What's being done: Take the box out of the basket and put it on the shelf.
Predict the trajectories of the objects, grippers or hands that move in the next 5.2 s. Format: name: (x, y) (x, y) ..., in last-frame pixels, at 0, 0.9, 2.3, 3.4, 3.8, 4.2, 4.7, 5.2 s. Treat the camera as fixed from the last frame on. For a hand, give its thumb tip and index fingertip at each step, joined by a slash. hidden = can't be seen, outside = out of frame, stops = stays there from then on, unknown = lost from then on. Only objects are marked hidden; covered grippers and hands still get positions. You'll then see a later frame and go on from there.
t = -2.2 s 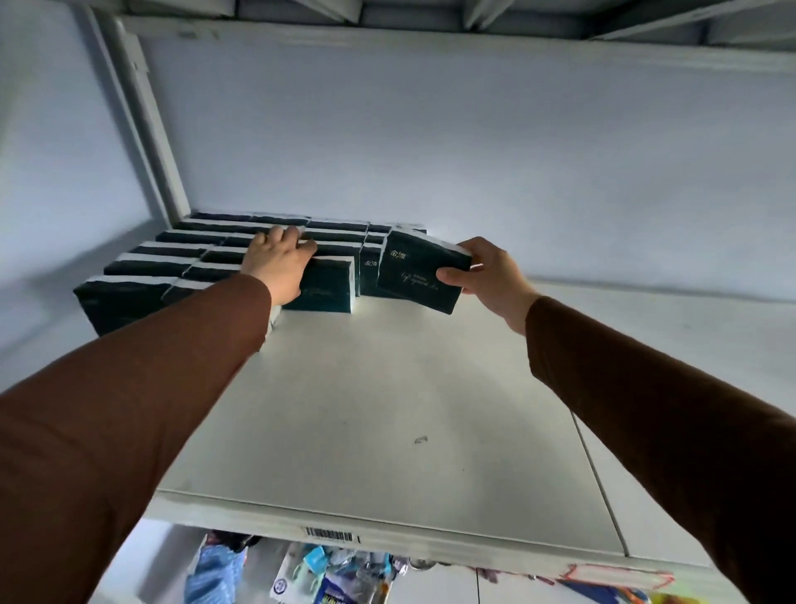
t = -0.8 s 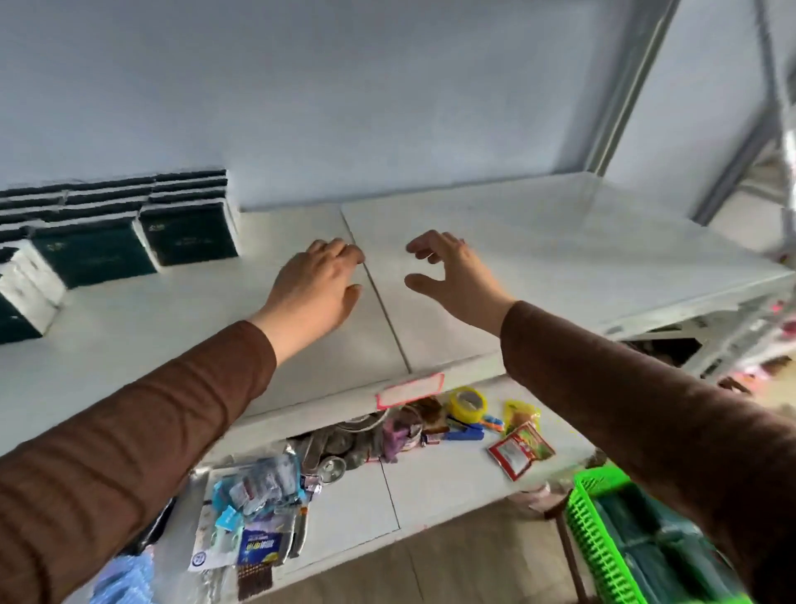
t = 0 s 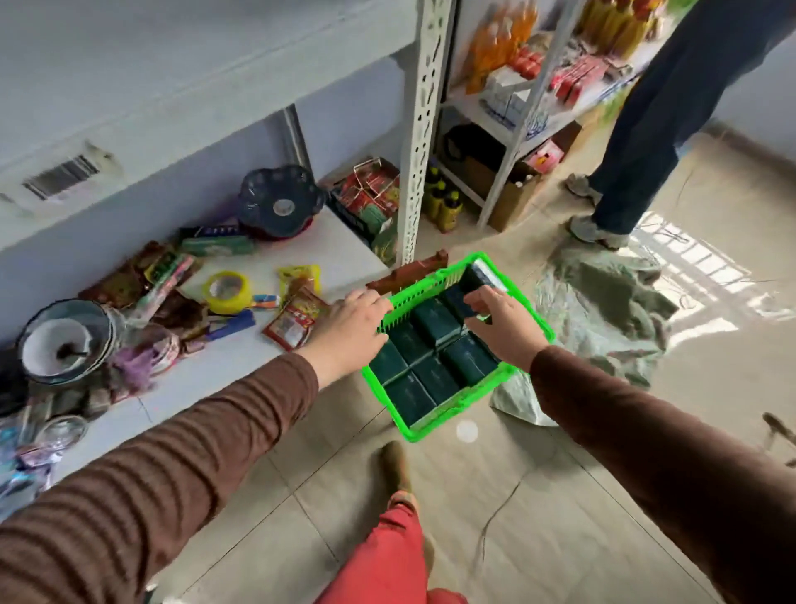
dark green tissue pack: (409, 341) (439, 331) outside outside outside outside outside outside
dark green tissue pack: (468, 359) (457, 364) outside outside outside outside outside outside
left hand: (387, 335)/(388, 308) (419, 328)/(438, 300) outside unknown
right hand: (470, 325)/(470, 306) (460, 376)/(478, 349) outside unknown

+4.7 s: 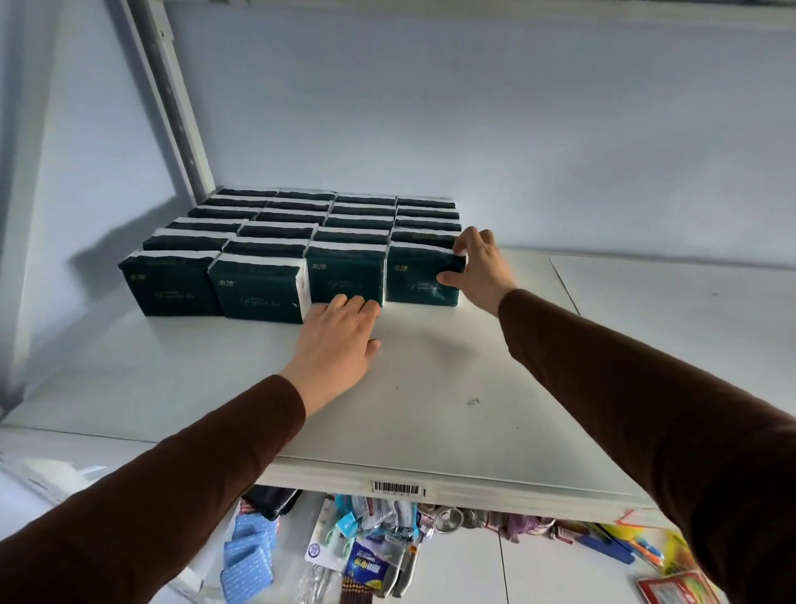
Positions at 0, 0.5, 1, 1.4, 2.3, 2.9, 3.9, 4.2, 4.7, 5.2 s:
dark green tissue pack: outside outside outside outside outside outside outside (533, 484) (379, 319) (343, 296)
dark green tissue pack: hidden hidden hidden hidden outside outside outside outside (593, 357) (491, 313)
left hand: (381, 337)/(375, 312) (476, 357)/(473, 328) outside outside outside outside outside (577, 558)/(546, 510) (377, 340)/(381, 287) (319, 315)/(327, 262)
right hand: (441, 277)/(458, 253) (524, 332)/(537, 295) outside outside outside outside outside outside/(784, 464) (569, 342)/(551, 312) (496, 308)/(484, 281)

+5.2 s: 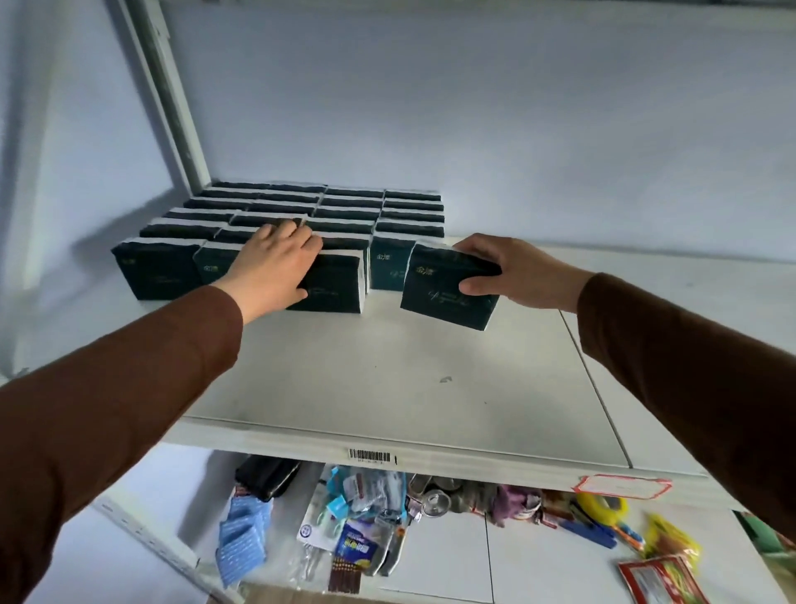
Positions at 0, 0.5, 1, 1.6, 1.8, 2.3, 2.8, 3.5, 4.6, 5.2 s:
dark green tissue pack: (450, 286) (405, 277) (393, 277) (382, 267) stops
dark green tissue pack: outside outside outside outside outside outside outside outside outside (542, 230)
dark green tissue pack: outside outside outside outside outside outside outside outside outside (698, 250)
left hand: (302, 296)/(309, 246) (342, 334)/(344, 296) (362, 344)/(365, 319) (667, 455)/(675, 420) outside outside outside outside outside (507, 239)/(509, 212)
right hand: (463, 287)/(453, 262) (413, 276)/(410, 249) (409, 286)/(408, 245) (760, 473)/(760, 434) outside outside outside outside outside (674, 258)/(677, 234)

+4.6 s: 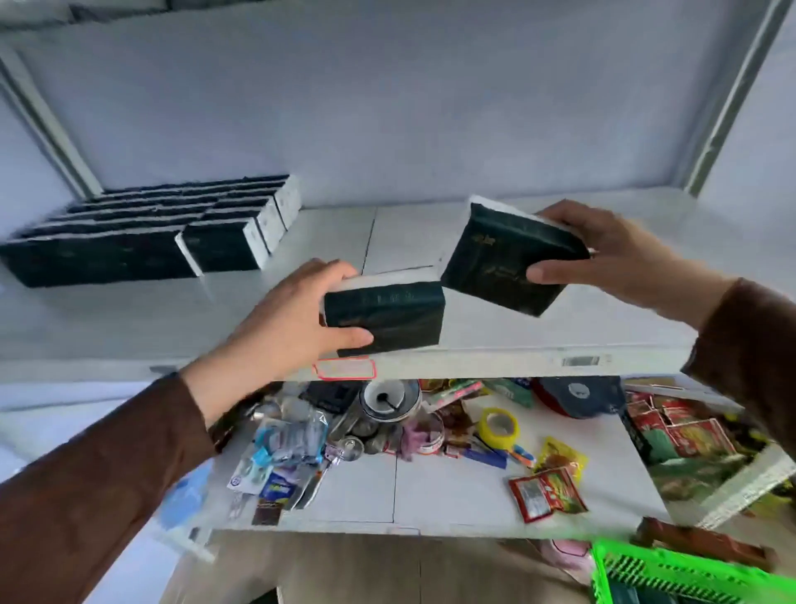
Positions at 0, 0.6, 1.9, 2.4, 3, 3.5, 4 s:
dark green tissue pack: (383, 311) (319, 189) (311, 186) (305, 184) stops
dark green tissue pack: (510, 258) (397, 186) (359, 185) (350, 185) stops
dark green tissue pack: hidden hidden hidden hidden (598, 572) (598, 572) (634, 601)
left hand: (372, 340)/(362, 291) (302, 196)/(301, 173) (295, 210)/(302, 199) (301, 220)/(304, 211) (422, 334)/(428, 303) outside/(654, 566) (631, 599)/(635, 579)
right hand: (529, 276)/(530, 238) (396, 188)/(402, 168) (359, 178)/(366, 156) (373, 183)/(367, 153) (502, 316)/(495, 294) outside outside

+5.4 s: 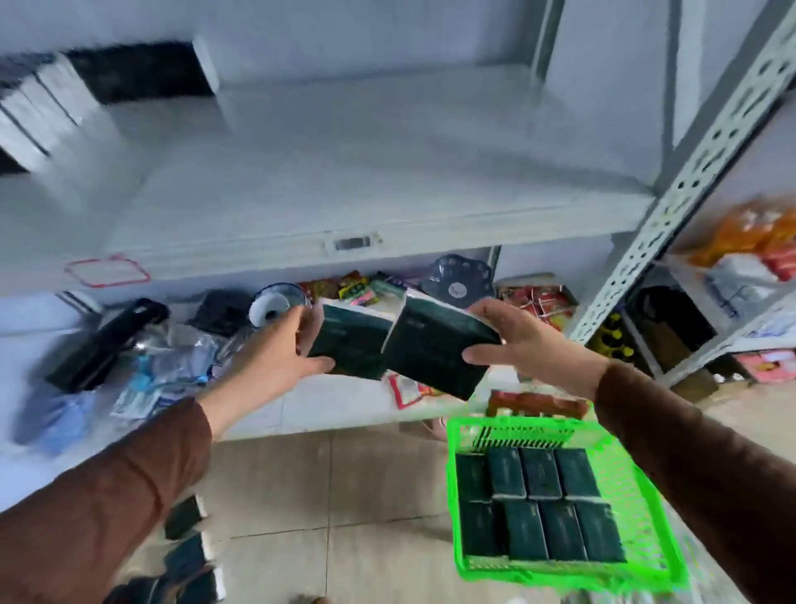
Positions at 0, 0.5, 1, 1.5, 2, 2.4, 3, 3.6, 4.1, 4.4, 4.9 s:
dark green tissue pack: (350, 340) outside (53, 83) (17, 46) (32, 54) (35, 49) (9, 37) stops
dark green tissue pack: (438, 346) (129, 76) (145, 53) (157, 50) (162, 60) (176, 68) (178, 65) (162, 66) (147, 54) stops
left hand: (338, 364)/(312, 333) outside (38, 102)/outside (24, 79)/outside (66, 86)/(55, 67) (64, 89)/(55, 65) (40, 91)/(51, 80) (32, 105)/(44, 97) (106, 133)/(112, 106) (290, 298)/(308, 270) (483, 459)/(489, 437)
right hand: (469, 358)/(466, 330) (76, 57)/(93, 40) (103, 26)/(116, 14) (119, 21)/(131, 12) (121, 34)/(128, 19) (123, 39)/(135, 20) (129, 38)/(135, 14) (136, 42)/(129, 1) (171, 108)/(166, 87) (378, 298)/(380, 276) (546, 485)/(556, 468)

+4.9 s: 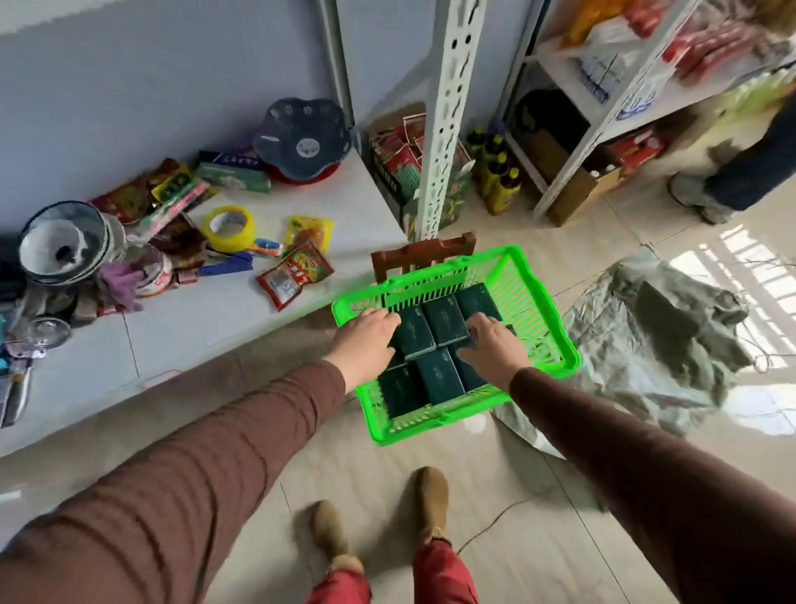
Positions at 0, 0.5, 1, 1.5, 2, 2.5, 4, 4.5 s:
dark green tissue pack: (413, 330) (415, 336) (412, 347) (286, 283) hidden outside outside outside
dark green tissue pack: (439, 375) (436, 378) (434, 384) (390, 265) hidden outside outside outside
left hand: (393, 350)/(395, 325) (411, 343)/(407, 314) (404, 358)/(394, 331) (281, 313)/(235, 273) unknown
right hand: (460, 353)/(468, 334) (442, 386)/(454, 373) (441, 396)/(458, 382) (420, 278)/(414, 246) unknown

